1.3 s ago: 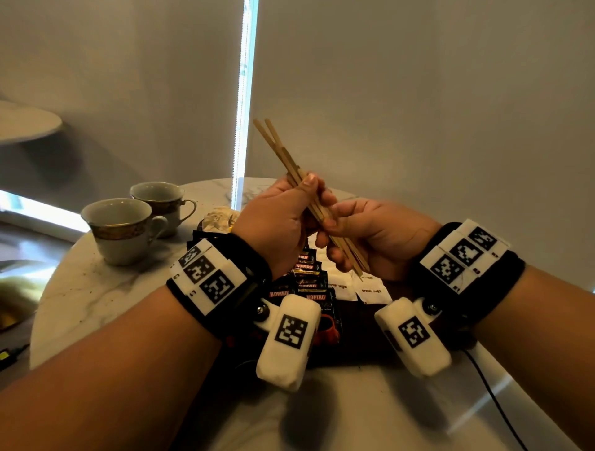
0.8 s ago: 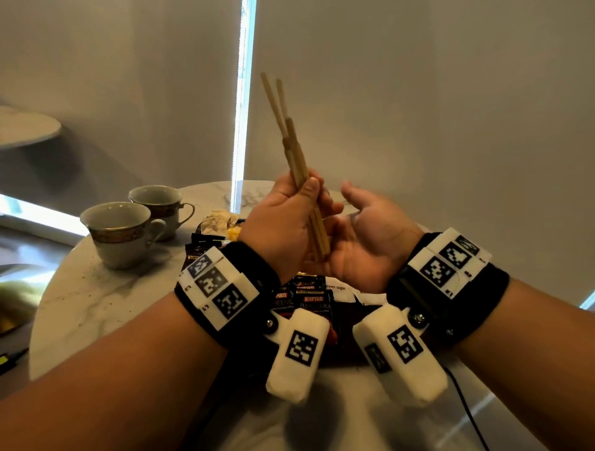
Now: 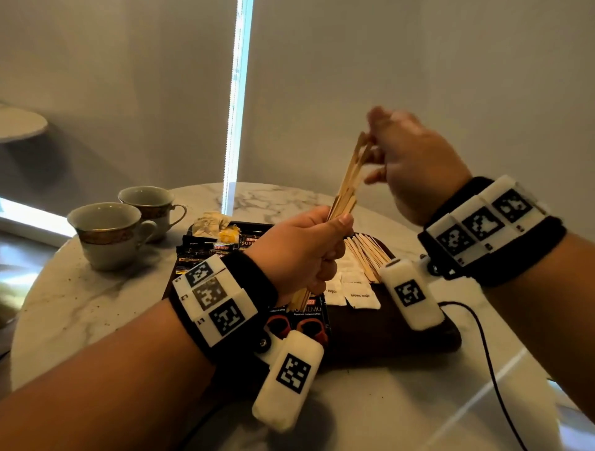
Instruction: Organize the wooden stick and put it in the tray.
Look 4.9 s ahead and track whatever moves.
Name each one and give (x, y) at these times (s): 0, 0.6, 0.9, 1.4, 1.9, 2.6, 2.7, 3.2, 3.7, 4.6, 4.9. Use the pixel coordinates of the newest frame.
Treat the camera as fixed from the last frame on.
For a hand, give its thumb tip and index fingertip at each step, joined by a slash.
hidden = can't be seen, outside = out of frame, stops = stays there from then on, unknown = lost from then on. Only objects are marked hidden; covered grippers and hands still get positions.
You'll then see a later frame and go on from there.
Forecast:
bundle of wooden stir sticks: (337, 219) (321, 260) (298, 212) (299, 222) (304, 219) (305, 231) (308, 234) (350, 226) (381, 238) (371, 243) hidden
left hand: (347, 216)/(348, 236) (351, 224)/(349, 238) (290, 165)/(303, 188) (305, 177)/(309, 202) (303, 167)/(316, 203) (275, 159)/(288, 201) (282, 164)/(289, 205) (283, 170)/(304, 204) (267, 169)/(293, 199) stops
right hand: (372, 106)/(359, 126) (324, 161)/(289, 195) (327, 178)/(315, 211) (316, 262)/(311, 264) (330, 226)/(302, 240) (324, 242)/(311, 257) (326, 241)/(312, 257) (358, 240)/(337, 228) (385, 241)/(385, 248) (363, 248)/(376, 239) (362, 253)/(372, 249)

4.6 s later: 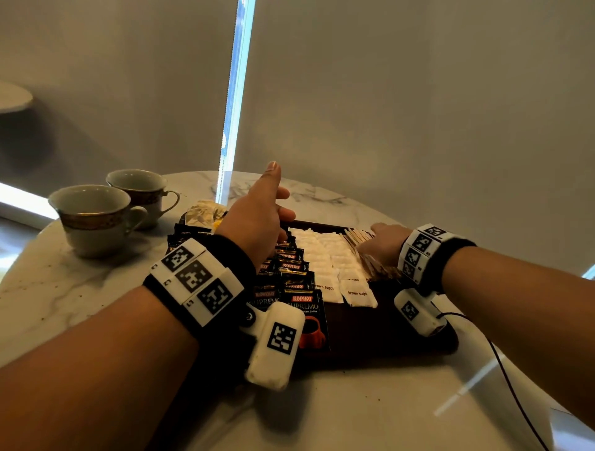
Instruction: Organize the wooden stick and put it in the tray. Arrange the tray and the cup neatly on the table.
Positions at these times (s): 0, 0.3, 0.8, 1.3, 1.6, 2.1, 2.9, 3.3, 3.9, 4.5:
dark tray with sachets: (301, 283) (301, 283) (301, 284) (339, 265) (325, 247) (278, 213) (268, 207) (269, 206) (276, 199) (276, 199)
left hand: (270, 159)/(294, 193) (272, 161)/(294, 195) (343, 220)/(352, 239) (367, 284)/(371, 307) (323, 256)/(323, 276) (263, 212)/(254, 218) (250, 210)/(245, 214) (250, 206)/(244, 209) (177, 196)/(177, 208) (160, 204)/(171, 215)
right hand: (361, 245)/(375, 236) (361, 250)/(371, 246) (420, 298)/(419, 301) (439, 293)/(447, 296) (413, 265)/(427, 274) (365, 240)/(361, 236) (352, 240)/(347, 228) (353, 232)/(353, 235) (206, 186)/(207, 200) (160, 194)/(162, 210)

